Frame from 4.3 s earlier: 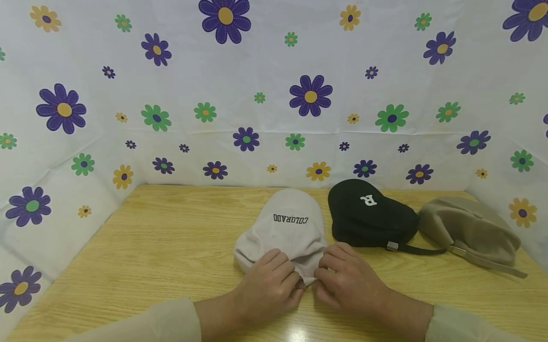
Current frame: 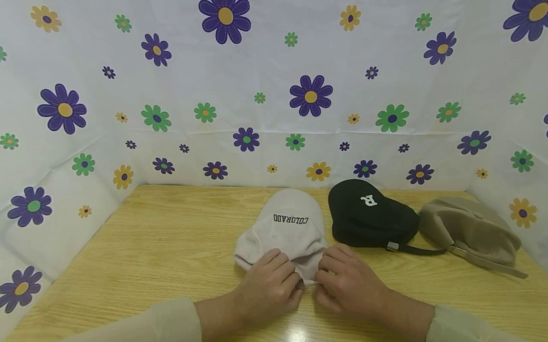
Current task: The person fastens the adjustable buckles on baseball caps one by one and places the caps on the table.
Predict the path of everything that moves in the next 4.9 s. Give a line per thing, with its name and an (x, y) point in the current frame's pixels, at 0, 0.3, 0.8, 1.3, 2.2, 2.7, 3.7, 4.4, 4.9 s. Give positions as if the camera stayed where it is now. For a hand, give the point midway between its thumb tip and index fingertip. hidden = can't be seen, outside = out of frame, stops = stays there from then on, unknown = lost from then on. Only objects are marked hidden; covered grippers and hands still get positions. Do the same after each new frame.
right hand: (309, 275) (311, 276) (311, 275) (310, 272) (296, 277) (296, 277) (299, 277) (301, 276) (303, 276)

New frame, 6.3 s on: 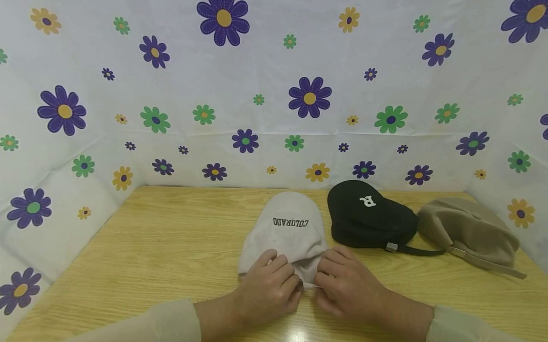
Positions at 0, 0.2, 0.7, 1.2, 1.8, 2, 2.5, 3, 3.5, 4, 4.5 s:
right hand: (309, 279) (310, 279) (313, 279) (317, 280) (323, 281) (321, 279) (313, 272) (299, 275) (295, 276) (294, 281) (296, 281)

